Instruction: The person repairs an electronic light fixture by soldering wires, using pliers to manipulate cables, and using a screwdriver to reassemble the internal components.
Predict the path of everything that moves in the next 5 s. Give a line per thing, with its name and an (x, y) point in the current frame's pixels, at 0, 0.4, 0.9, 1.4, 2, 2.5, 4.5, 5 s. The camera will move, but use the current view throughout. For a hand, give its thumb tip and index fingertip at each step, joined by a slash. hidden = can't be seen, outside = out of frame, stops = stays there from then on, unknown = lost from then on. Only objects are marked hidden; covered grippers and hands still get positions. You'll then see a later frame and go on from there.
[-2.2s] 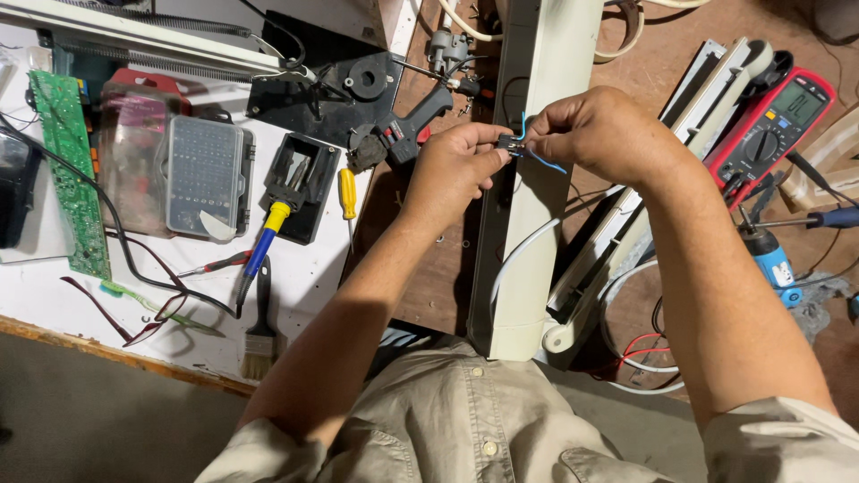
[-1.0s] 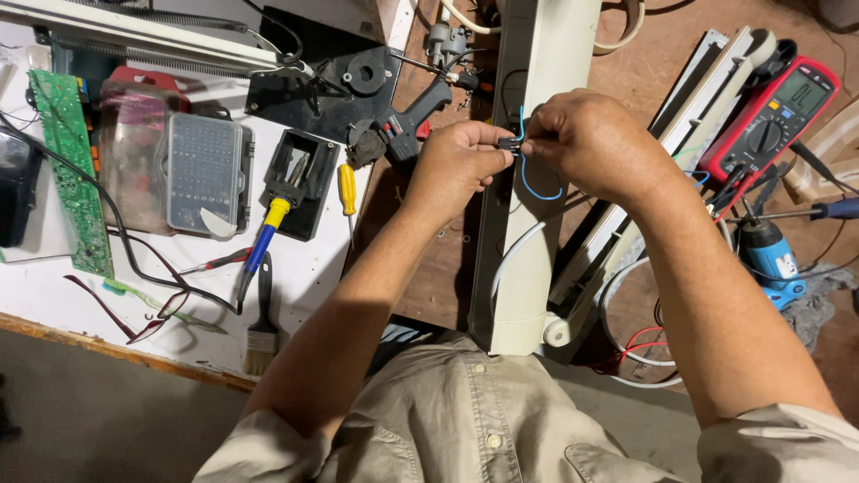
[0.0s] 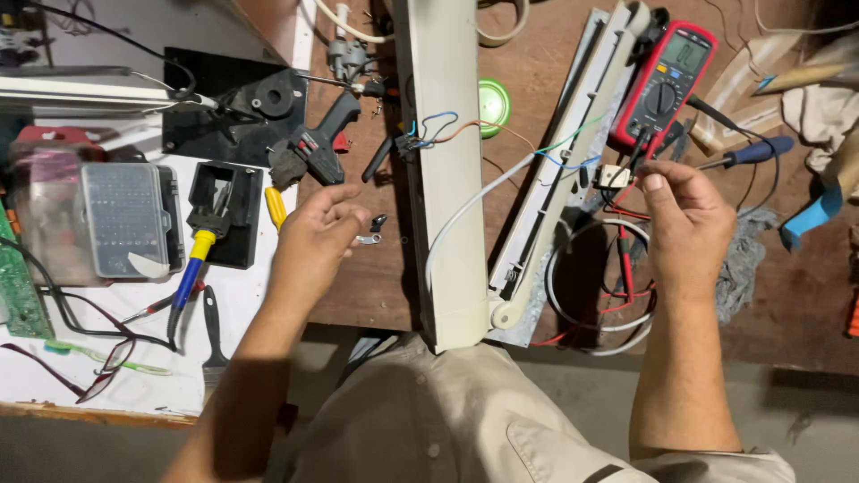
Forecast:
left hand: (361, 217)/(357, 191) (330, 346)/(333, 326) (303, 385)/(307, 365) (199, 406)/(205, 383) (248, 369)/(255, 348) (339, 350)/(344, 328) unknown
right hand: (651, 179)/(650, 162) (554, 269)/(547, 256) (508, 335)/(491, 277) (380, 414)/(381, 368) (460, 408)/(465, 372) (600, 362)/(644, 327) outside outside

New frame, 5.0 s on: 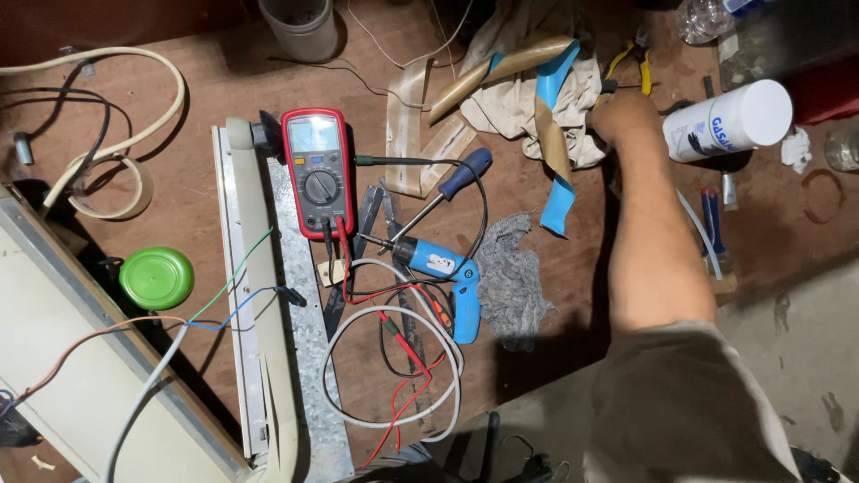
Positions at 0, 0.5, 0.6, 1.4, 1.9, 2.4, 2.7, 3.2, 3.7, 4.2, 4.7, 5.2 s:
long beige fixture housing with hinged arm: (60, 362) (60, 362) (60, 362) (60, 362) (60, 362) (60, 362) (60, 362) (60, 362) (27, 360) (24, 372) (36, 359) (36, 359)
small yellow-handled cutting pliers: hidden (586, 160) (498, 226) (174, 420) (154, 358) (136, 365) (136, 359) (145, 349) (234, 400) (351, 392) (405, 345) (362, 318)
grey power cable with coloured wire ends: (141, 398) (141, 398) (141, 398) (141, 398) (204, 366) (185, 378) (186, 376) (190, 376) (191, 335) (191, 318) (216, 297) (204, 315)
right hand: (597, 117)/(604, 121) (603, 164)/(606, 155) (522, 230)/(517, 215) (162, 464)/(177, 421) (160, 374)/(155, 393) (141, 385)/(139, 401) (133, 367)/(140, 396) (134, 361)/(153, 395) (216, 415)/(231, 420) (340, 406)/(345, 403) (387, 364)/(393, 358) (347, 336)/(354, 335)

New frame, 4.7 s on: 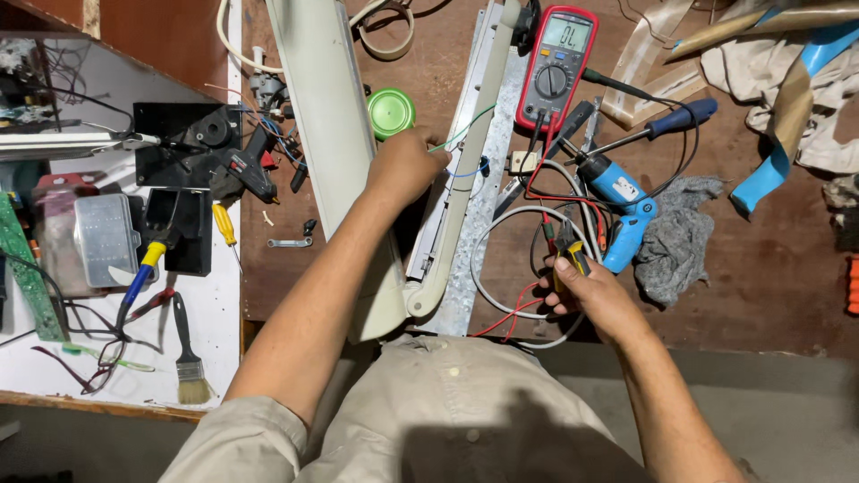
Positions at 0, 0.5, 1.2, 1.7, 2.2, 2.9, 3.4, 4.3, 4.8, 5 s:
small yellow-handled cutting pliers: (568, 252) (545, 213) (507, 170) (483, 162) (485, 158) (483, 152) (483, 151) (535, 135) (522, 191) (498, 173)
grey power cable with coloured wire ends: (427, 154) (424, 160) (407, 181) (412, 183) (411, 183) (409, 182) (410, 184) (409, 178) (398, 209) (390, 272)
left hand: (448, 152)/(441, 141) (439, 160)/(437, 157) (408, 184)/(405, 175) (411, 185)/(406, 179) (413, 184)/(406, 179) (412, 182)/(406, 178) (412, 183)/(406, 179) (411, 180)/(402, 176) (400, 212)/(398, 202) (396, 269)/(395, 258)
right hand: (552, 259)/(544, 264) (534, 218)/(523, 229) (494, 182)/(497, 201) (473, 171)/(485, 194) (474, 171)/(486, 192) (480, 162)/(497, 186) (480, 159)/(499, 183) (524, 145)/(531, 171) (508, 217)/(494, 203) (464, 212)/(466, 186)

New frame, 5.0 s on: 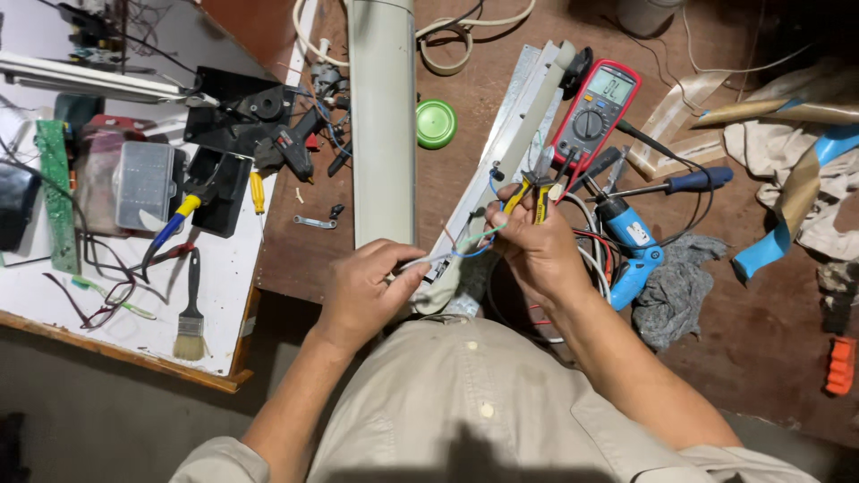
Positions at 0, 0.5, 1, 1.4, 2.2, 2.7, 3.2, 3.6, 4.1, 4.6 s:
small yellow-handled cutting pliers: (533, 192) (423, 241) (362, 310) (349, 319) (337, 317) (352, 310) (404, 325) (477, 349) (517, 368) (523, 375)
grey power cable with coloured wire ends: (413, 263) (350, 314) (241, 324) (216, 338) (194, 332) (201, 325) (236, 243) (223, 201) (223, 201) (302, 187)
left hand: (425, 258)/(425, 248) (357, 217)/(380, 224) (309, 227)/(333, 240) (298, 239)/(324, 250) (281, 239)/(308, 252) (282, 231)/(308, 245) (243, 194)/(263, 198) (243, 248)/(242, 260) (233, 196)/(234, 204) (265, 116)/(275, 121)
right hand: (495, 221)/(500, 198) (388, 269)/(395, 249) (341, 333)/(338, 316) (325, 341)/(333, 327) (315, 338)/(318, 321) (330, 324)/(346, 333) (377, 339)/(399, 352) (457, 363)/(466, 376) (492, 374)/(505, 387) (499, 382)/(510, 385)

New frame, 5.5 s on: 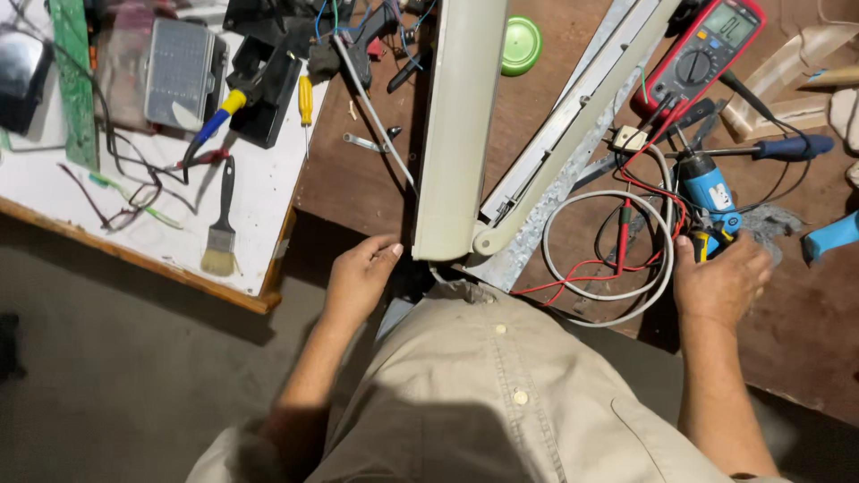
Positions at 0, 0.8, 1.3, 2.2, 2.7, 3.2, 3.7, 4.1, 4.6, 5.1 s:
long beige fixture housing with hinged arm: (463, 74) (469, 116) (471, 102) (481, 66) (469, 119) (471, 138) (459, 157) (464, 180) stops
grey power cable with coloured wire ends: (373, 114) (373, 114) (373, 114) (376, 123) (415, 161) (426, 265) (434, 273) (440, 285) stops
left hand: (399, 248)/(401, 239) (448, 265)/(450, 267) (446, 272)/(448, 285) (412, 141)/(415, 136) (444, 209)/(455, 192) (434, 220)/(434, 228) (419, 249)/(424, 240) (423, 253)/(430, 258) (423, 259)/(426, 267) (424, 264)/(426, 267)
right hand: (685, 241)/(744, 236) (491, 218)/(552, 191) (527, 214)/(535, 199) (497, 213)/(520, 223) (441, 274)/(449, 272) (438, 271)/(431, 286) (434, 269)/(423, 279) (439, 278)/(432, 282) (441, 285)/(444, 298) (443, 287)/(442, 291)

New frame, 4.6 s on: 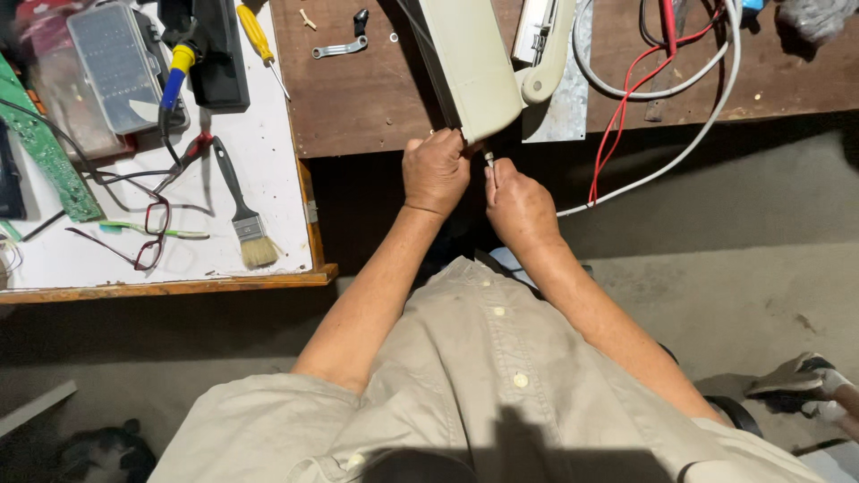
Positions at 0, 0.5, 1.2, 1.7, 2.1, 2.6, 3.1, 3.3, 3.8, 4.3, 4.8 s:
long beige fixture housing with hinged arm: (463, 34) (462, 34) outside outside outside outside outside outside outside outside outside
grey power cable with coloured wire ends: (490, 161) (491, 158) outside outside outside outside outside outside outside outside outside
left hand: (457, 148)/(465, 153) (461, 150)/(465, 151) (439, 64)/(428, 55) (433, 72)/(437, 43) (442, 75)/(438, 40) (408, 30)/(407, 21) (449, 19)/(425, 17) (456, 9)/(433, 10) (487, 8)/(466, 10) outside outside
right hand: (489, 166)/(498, 182) (493, 168)/(493, 177) (476, 125)/(528, 73) (506, 95)/(536, 49) outside outside outside outside outside outside outside

